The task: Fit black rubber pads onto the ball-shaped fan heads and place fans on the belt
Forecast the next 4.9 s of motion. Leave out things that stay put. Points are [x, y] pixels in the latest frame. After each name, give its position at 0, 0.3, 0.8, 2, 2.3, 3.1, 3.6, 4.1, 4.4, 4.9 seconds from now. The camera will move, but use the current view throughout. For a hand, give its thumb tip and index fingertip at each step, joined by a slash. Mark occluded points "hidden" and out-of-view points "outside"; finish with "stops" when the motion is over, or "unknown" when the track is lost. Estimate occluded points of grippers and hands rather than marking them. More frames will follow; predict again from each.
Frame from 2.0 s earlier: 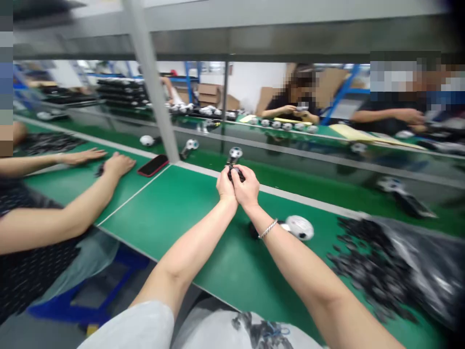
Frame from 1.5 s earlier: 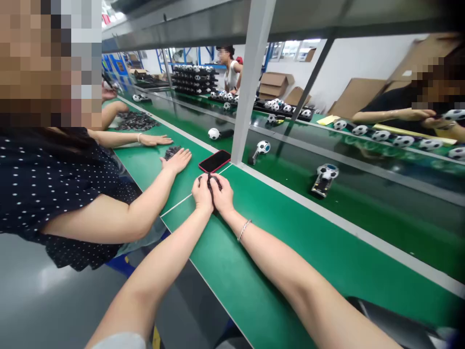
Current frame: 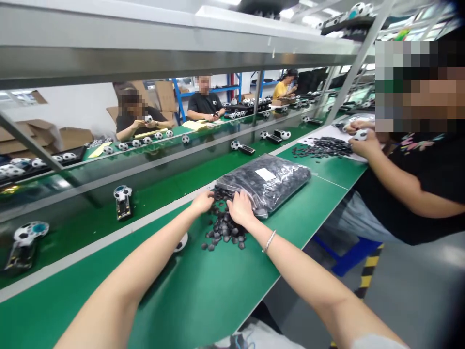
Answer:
handful of black rubber pads: [222, 199] [230, 189] [234, 189] [203, 192] [150, 206] outside outside outside outside outside
left hand: [215, 190]/[214, 191] [228, 185]/[226, 182] [228, 179]/[226, 177] [195, 187]/[197, 187] [136, 205]/[141, 205] unknown
right hand: [228, 200]/[235, 191] [236, 178]/[247, 169] unknown

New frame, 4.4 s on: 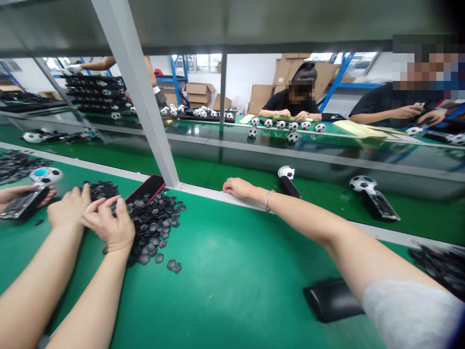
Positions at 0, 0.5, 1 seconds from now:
handful of black rubber pads: [153, 226] [134, 238] [119, 288]
left hand: [123, 200]/[122, 196] [194, 271]/[181, 241] [175, 340]/[164, 312]

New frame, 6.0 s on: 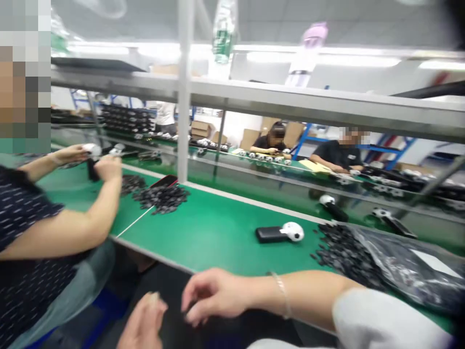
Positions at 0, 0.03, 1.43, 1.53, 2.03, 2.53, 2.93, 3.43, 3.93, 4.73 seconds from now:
ball-shaped fan with black handle: [280, 233] [280, 233] [280, 233] [280, 233] [281, 225] [284, 227] [284, 226] [287, 227] [287, 226] [294, 225]
black rubber pad: hidden hidden hidden hidden [319, 228] [316, 236] [315, 234] [310, 240] [307, 240] hidden
right hand: [186, 330]/[184, 315] [218, 297]/[213, 289] [347, 240]/[341, 236] [349, 239]/[341, 236] [321, 230]/[315, 226] [317, 235]/[313, 234] [318, 235]/[314, 233] [313, 240]/[313, 242] [306, 241]/[310, 238] [317, 233]/[313, 231]

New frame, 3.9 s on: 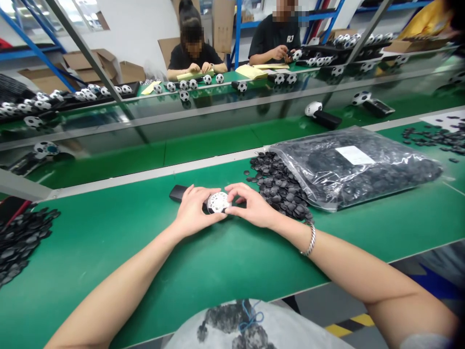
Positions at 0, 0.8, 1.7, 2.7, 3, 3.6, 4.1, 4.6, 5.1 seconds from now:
ball-shaped fan with black handle: [204, 199] [211, 193] [216, 193] [217, 190] [211, 185] [220, 193] stops
black rubber pad: hidden hidden hidden hidden [245, 172] [218, 199] [218, 200] [216, 204] [216, 204]
left hand: [226, 217]/[221, 193] [222, 218]/[225, 194] [230, 218]/[230, 200] [225, 214]/[222, 194] [208, 203]/[210, 185] [208, 214]/[216, 193] [208, 214]/[216, 193] [215, 214]/[217, 194] [216, 210]/[217, 195]
right hand: [226, 212]/[229, 204] [242, 185]/[238, 185] [229, 207]/[227, 210] [243, 176]/[242, 176] [245, 175]/[242, 176] [223, 201]/[217, 202] [221, 202]/[222, 200] [217, 203]/[217, 205] [217, 205]/[218, 206]

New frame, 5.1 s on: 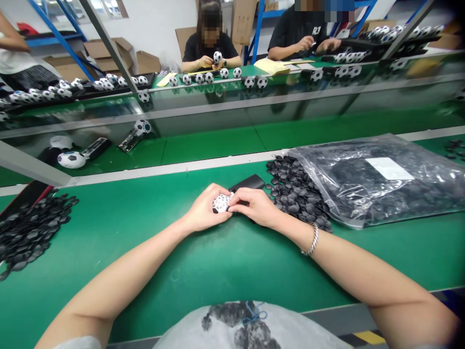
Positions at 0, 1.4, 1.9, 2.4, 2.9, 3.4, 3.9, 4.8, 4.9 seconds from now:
ball-shaped fan with black handle: [234, 195] [233, 194] [234, 196] [233, 197] [229, 196] [198, 125] [241, 132] stops
ball-shaped fan with black handle: [83, 154] [83, 154] [83, 154] [83, 154] [83, 154] [83, 154] [149, 140] [225, 183] [227, 187]
left hand: [230, 213]/[231, 198] [228, 216]/[229, 196] [226, 216]/[231, 198] [228, 217]/[231, 199] [225, 212]/[231, 201] [210, 144]/[206, 135] [156, 147]/[138, 138] [235, 193]/[237, 164] [238, 197]/[235, 164]
right hand: [230, 208]/[232, 209] [232, 209]/[228, 210] [235, 204]/[230, 206] [229, 206]/[228, 210] [223, 204]/[232, 205] [252, 199]/[252, 186] [266, 217]/[256, 206] [262, 214]/[259, 211] [263, 214]/[262, 213]

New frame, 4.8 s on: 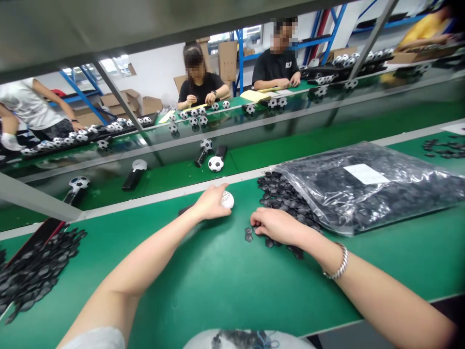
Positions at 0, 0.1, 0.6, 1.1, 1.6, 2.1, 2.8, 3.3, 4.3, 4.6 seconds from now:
ball-shaped fan with black handle: [211, 205] [212, 208] [212, 231] [211, 233] [212, 234] [210, 230] [212, 231] [213, 232] [209, 225] [209, 225]
black rubber pad: hidden hidden [247, 233] [244, 231] [240, 224] [239, 221] [237, 227] [233, 232] hidden hidden
left hand: [230, 212]/[230, 184] [233, 216]/[228, 184] [225, 238]/[226, 210] [225, 238]/[226, 210] [227, 239]/[227, 211] [227, 235]/[224, 209] [231, 235]/[224, 209] [235, 236]/[226, 211] [209, 225]/[229, 209] [210, 225]/[229, 210]
right hand: [258, 231]/[254, 228] [258, 231]/[257, 230] [254, 224]/[253, 227] [247, 232]/[246, 233] [242, 223]/[240, 225] [245, 222]/[237, 221] [240, 226]/[237, 227] [235, 232]/[238, 234] [253, 234]/[250, 234] [258, 233]/[252, 233]

